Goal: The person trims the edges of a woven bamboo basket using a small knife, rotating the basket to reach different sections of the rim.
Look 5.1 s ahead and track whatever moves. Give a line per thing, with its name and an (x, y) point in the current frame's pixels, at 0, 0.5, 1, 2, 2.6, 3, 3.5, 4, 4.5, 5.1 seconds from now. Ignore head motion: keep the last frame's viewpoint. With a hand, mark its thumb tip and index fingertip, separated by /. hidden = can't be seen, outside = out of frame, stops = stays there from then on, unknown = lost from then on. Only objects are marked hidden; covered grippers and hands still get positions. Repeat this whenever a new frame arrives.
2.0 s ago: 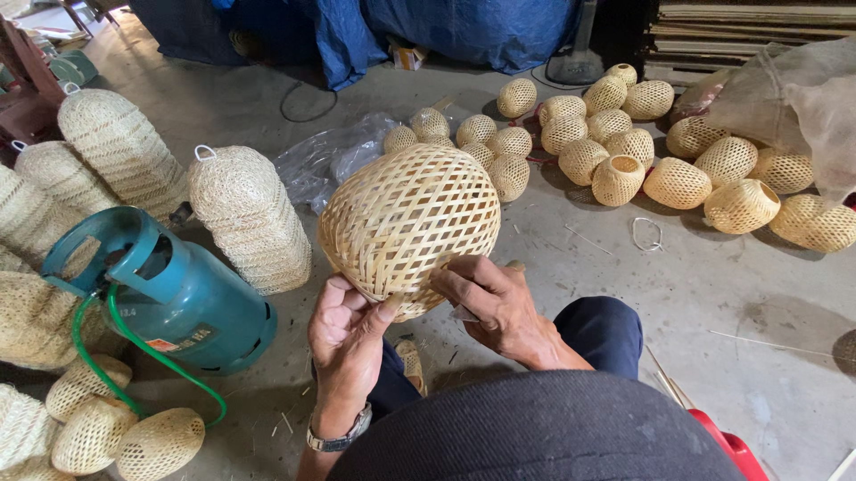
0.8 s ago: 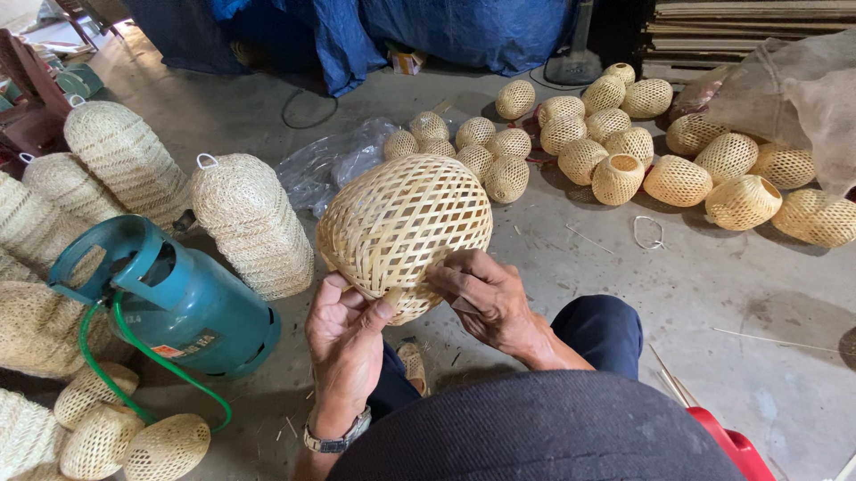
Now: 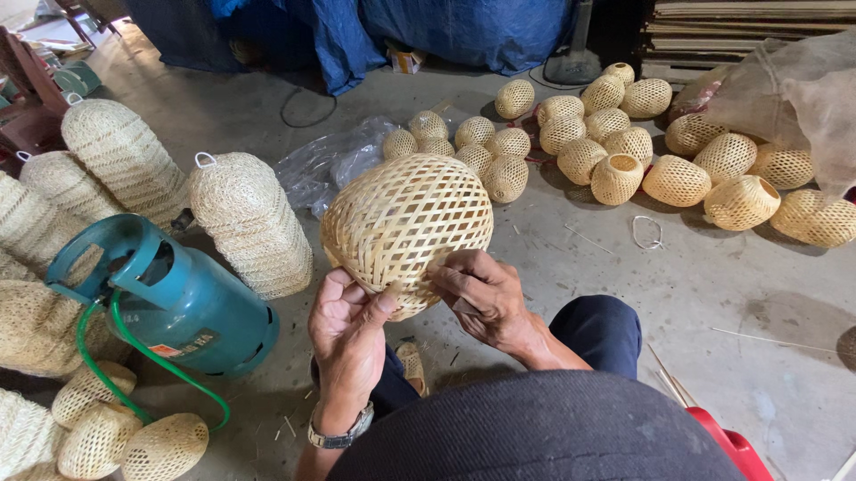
round woven bamboo basket: (408, 231) (393, 217) (389, 215) (384, 222) (394, 221) (392, 216) (400, 230) (408, 234) (412, 225) (417, 232)
small wooden-handled knife: (465, 307) (463, 290) (467, 291) (460, 284) (457, 295) (458, 296) (503, 263) stops
left hand: (388, 296)/(371, 268) (392, 294)/(371, 265) (393, 295)/(371, 266) (385, 299)/(365, 271) (379, 290)/(365, 264) (382, 295)/(365, 265) (359, 282)/(358, 256) (393, 284)/(375, 248) (381, 281)/(375, 260) (405, 298)/(408, 286)
right hand: (435, 288)/(432, 271) (434, 285)/(432, 270) (426, 291)/(431, 275) (415, 298)/(416, 262) (415, 304)/(417, 272) (411, 306)/(417, 276) (468, 247)/(471, 229) (475, 239)/(467, 207) (483, 252)/(480, 197) (494, 248)/(475, 198)

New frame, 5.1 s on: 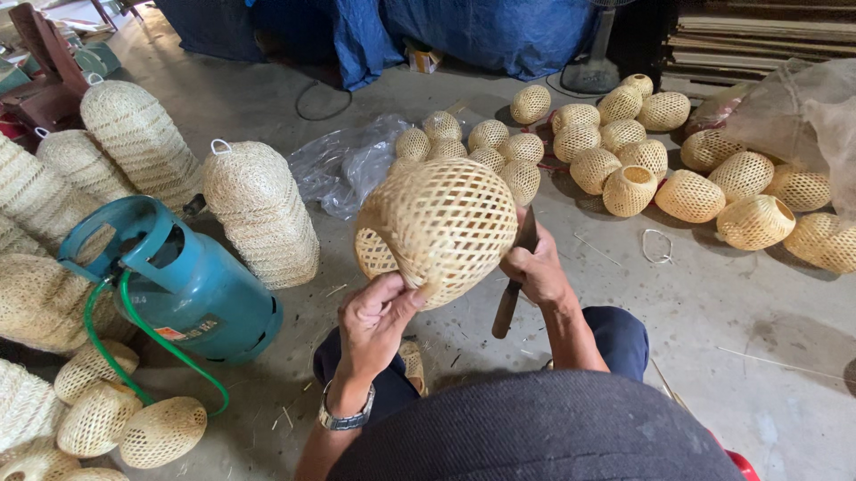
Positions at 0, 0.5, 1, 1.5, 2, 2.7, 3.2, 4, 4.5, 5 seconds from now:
left hand: (421, 295)/(424, 284) (406, 290)/(409, 266) (423, 292)/(430, 284) (394, 275)/(408, 271) (402, 275)/(401, 258) (428, 296)/(420, 274) (435, 305)/(429, 278) (408, 264)/(410, 242) (410, 281)/(415, 251) (405, 267)/(405, 257)
right hand: (511, 252)/(494, 202) (500, 254)/(502, 198) (508, 243)/(494, 208) (505, 246)/(506, 195) (494, 256)/(496, 202) (510, 255)/(506, 202) (557, 247)/(509, 207) (502, 253)/(511, 198) (498, 259)/(502, 198) (495, 260)/(504, 197)

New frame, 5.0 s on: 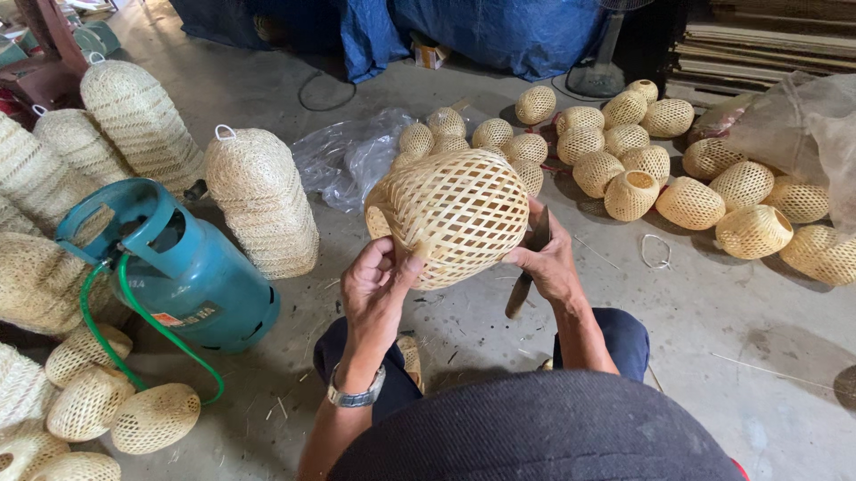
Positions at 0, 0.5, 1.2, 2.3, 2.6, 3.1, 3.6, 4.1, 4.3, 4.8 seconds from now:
round woven bamboo basket: (447, 218) (448, 223) (405, 189) (390, 193) (378, 193) (377, 196) (408, 222) (410, 214) (401, 207) (407, 213)
small wooden-handled knife: (530, 261) (535, 260) (472, 283) (461, 290) (458, 286) (445, 284) (522, 253) (483, 280) (465, 290) (468, 287)
left hand: (414, 260)/(414, 250) (411, 264)/(411, 247) (400, 257)/(395, 247) (403, 275)/(395, 269) (412, 280)/(405, 273) (412, 278)/(404, 269) (379, 271)/(380, 251) (394, 281)/(384, 256) (401, 285)/(386, 263) (404, 293)/(389, 256)
right hand: (504, 256)/(514, 193) (509, 256)/(512, 194) (458, 292)/(466, 232) (440, 306)/(454, 233) (442, 302)/(452, 236) (439, 284)/(447, 243) (512, 240)/(516, 214) (470, 287)/(479, 233) (451, 306)/(467, 235) (458, 300)/(470, 224)

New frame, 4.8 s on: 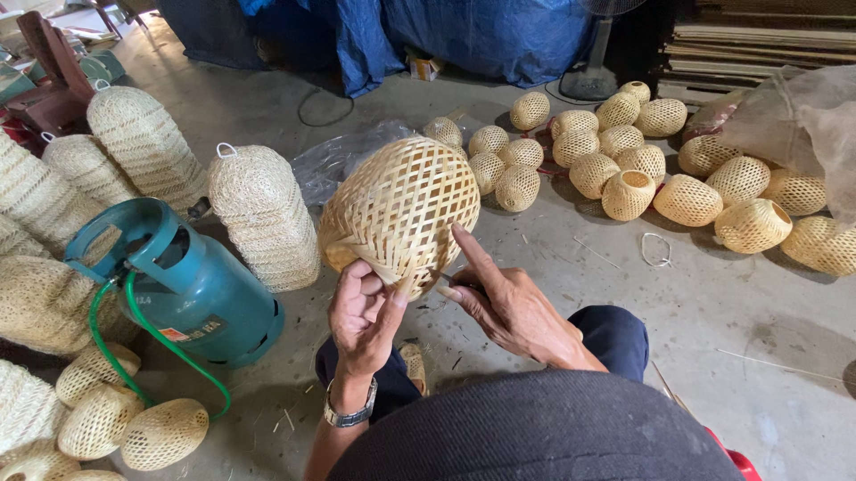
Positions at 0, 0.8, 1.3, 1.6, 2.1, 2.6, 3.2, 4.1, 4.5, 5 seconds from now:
round woven bamboo basket: (400, 215) (429, 226) (427, 224) (422, 223) (415, 221) (416, 222) (432, 232) (427, 223) stops
small wooden-handled knife: (461, 283) (483, 303) (461, 313) (454, 319) (448, 321) (449, 320) (534, 286) (489, 292) (477, 309) (468, 321)
left hand: (400, 292)/(385, 258) (405, 284)/(392, 251) (413, 291)/(393, 260) (408, 293)/(389, 257) (409, 295)/(391, 259) (411, 298)/(394, 263) (389, 272)/(387, 269) (401, 270)/(393, 251) (407, 280)/(394, 257) (405, 284)/(393, 261)
right hand: (452, 297)/(460, 223) (461, 312)/(458, 263) (432, 334)/(428, 288) (429, 333)/(425, 284) (427, 332)/(427, 278) (426, 328)/(431, 270) (522, 237)/(532, 210) (461, 295)/(457, 277) (442, 306)/(438, 281) (442, 322)/(438, 281)

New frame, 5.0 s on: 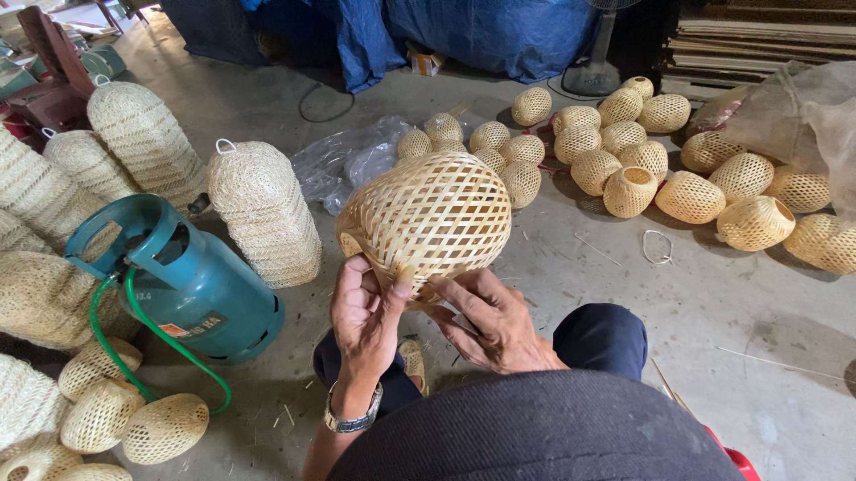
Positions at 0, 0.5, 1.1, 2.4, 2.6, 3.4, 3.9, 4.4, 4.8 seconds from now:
small wooden-handled knife: (465, 322) (464, 328) (463, 315) (479, 301) (479, 306) (472, 318) (473, 310) (503, 296) (515, 274)
right hand: (440, 323)/(436, 282) (446, 324)/(438, 288) (440, 314)/(437, 278) (448, 301)/(448, 287) (449, 303)/(448, 290) (453, 307)/(450, 280) (445, 304)/(450, 284) (471, 304)/(456, 272) (472, 297)/(450, 269)

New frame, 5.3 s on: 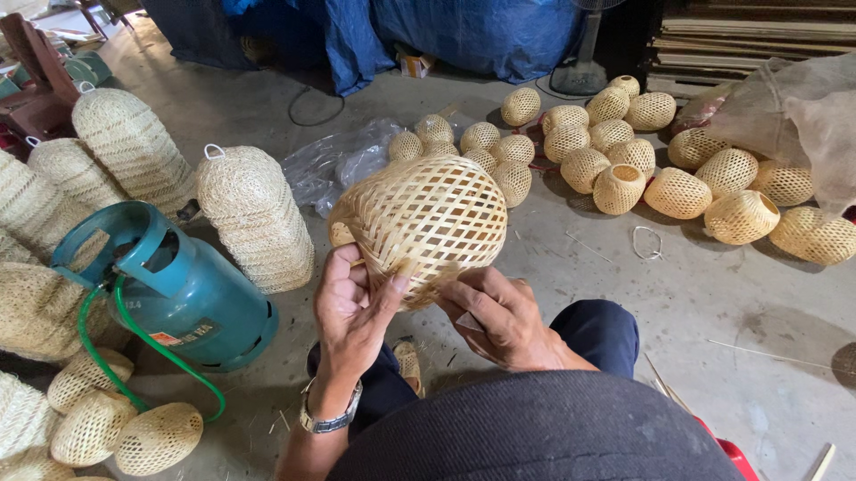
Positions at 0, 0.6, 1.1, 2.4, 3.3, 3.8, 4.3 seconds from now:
round woven bamboo basket: (417, 227) (405, 219) (404, 220) (415, 230) (426, 229) (435, 223) (441, 220)
small wooden-handled knife: (477, 319) (460, 317) (452, 309) (519, 267) (514, 273) (513, 264) (518, 261)
left hand: (397, 277)/(381, 246) (397, 283)/(376, 255) (400, 286)/(374, 256) (385, 268)/(373, 252) (379, 255)/(379, 237) (409, 266)/(398, 230) (412, 271)/(397, 233)
right hand: (439, 305)/(441, 284) (436, 305)/(427, 279) (424, 306)/(431, 282) (488, 254)/(503, 227) (502, 234)/(495, 209) (516, 222)/(504, 196) (516, 231)/(512, 197)

